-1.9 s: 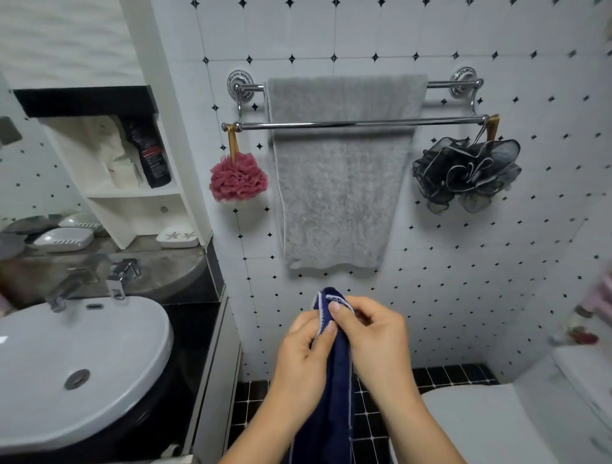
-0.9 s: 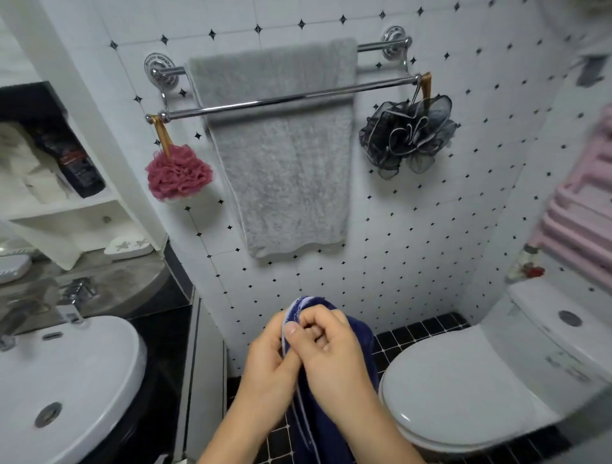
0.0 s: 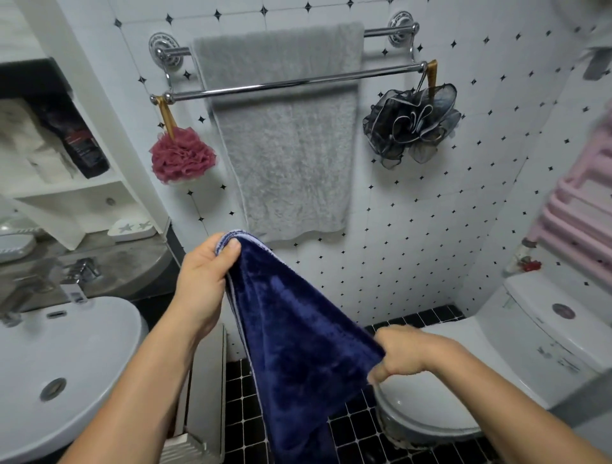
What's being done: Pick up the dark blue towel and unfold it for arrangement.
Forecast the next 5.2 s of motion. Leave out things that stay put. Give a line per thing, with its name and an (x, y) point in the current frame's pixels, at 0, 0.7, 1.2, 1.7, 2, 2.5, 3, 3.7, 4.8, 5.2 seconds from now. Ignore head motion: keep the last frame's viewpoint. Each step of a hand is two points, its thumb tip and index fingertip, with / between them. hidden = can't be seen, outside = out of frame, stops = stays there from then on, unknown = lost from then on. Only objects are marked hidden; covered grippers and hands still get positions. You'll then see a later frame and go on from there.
dark blue towel: (298, 349) (267, 330) (272, 323) (272, 320) (281, 299) (292, 299) (278, 335) (295, 331) (298, 247) (308, 216)
left hand: (237, 240)/(252, 243) (178, 236)/(188, 241) (208, 242)/(217, 247) (206, 226)/(215, 228) (198, 235)/(207, 235) (265, 304)/(262, 314) (258, 300)/(260, 302) (232, 274)/(238, 280) (201, 187)/(212, 184) (211, 164)/(220, 159)
right hand: (367, 383)/(373, 373) (355, 333)/(376, 320) (384, 269)/(395, 281) (343, 308)/(352, 300) (368, 233)/(375, 236) (375, 198)/(369, 197) (364, 235)/(364, 236) (389, 225)/(387, 224) (370, 169)/(363, 164) (366, 150)/(363, 145)

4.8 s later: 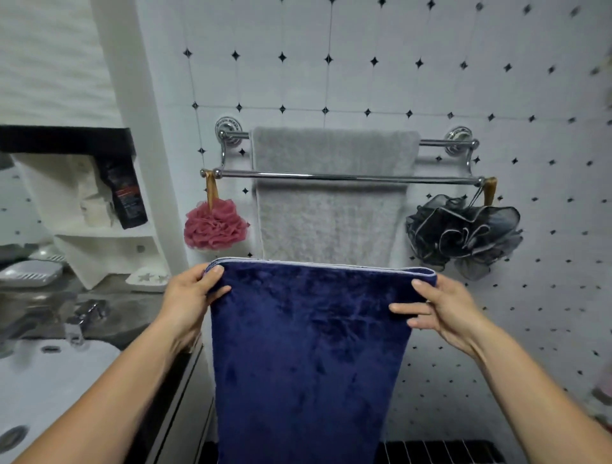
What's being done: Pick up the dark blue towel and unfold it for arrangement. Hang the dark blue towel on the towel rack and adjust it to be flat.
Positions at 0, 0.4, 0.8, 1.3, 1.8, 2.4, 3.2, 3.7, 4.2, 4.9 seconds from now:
dark blue towel: (308, 364) (315, 332) (311, 284) (326, 257) (326, 256) (325, 262) (330, 264) (329, 259) (330, 272) (328, 264)
left hand: (220, 268)/(231, 269) (238, 243)/(248, 240) (244, 203)/(250, 205) (261, 182)/(265, 165) (270, 171)/(252, 165) (271, 172)/(262, 183) (263, 211)/(253, 213) (259, 284)/(249, 290) (246, 367)/(235, 373) (239, 376)/(241, 375)
right hand: (409, 284)/(402, 276) (406, 257)/(404, 250) (387, 206)/(395, 210) (414, 176)/(415, 170) (406, 177)/(407, 173) (405, 179)/(406, 188) (405, 227)/(404, 234) (418, 291)/(417, 298) (419, 385)/(418, 396) (419, 387)/(422, 396)

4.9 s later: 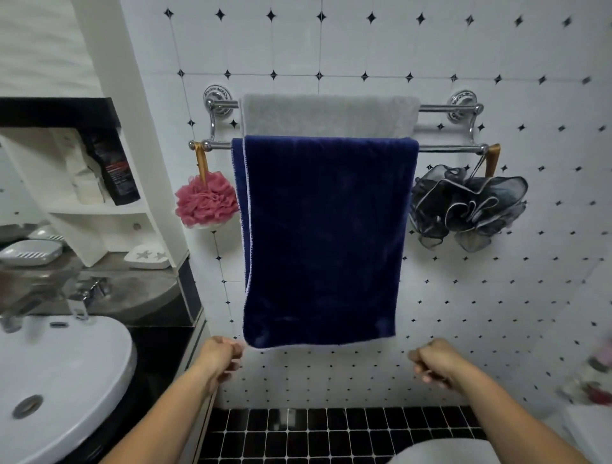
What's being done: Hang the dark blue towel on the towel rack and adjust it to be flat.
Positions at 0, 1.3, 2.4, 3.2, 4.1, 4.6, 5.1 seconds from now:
dark blue towel: (323, 239) (326, 219) (318, 226) (316, 222) (324, 222) (321, 226) (322, 218)
left hand: (236, 348)/(238, 347) (245, 171)/(241, 178) (244, 139)/(243, 142) (242, 138)/(240, 140) (240, 152)/(236, 151) (232, 143)/(233, 136) (266, 169)/(261, 159)
right hand: (412, 357)/(416, 366) (404, 190)/(398, 183) (400, 143)/(400, 145) (399, 144)/(403, 146) (409, 134)/(423, 147) (427, 122)/(426, 133) (389, 180)/(389, 172)

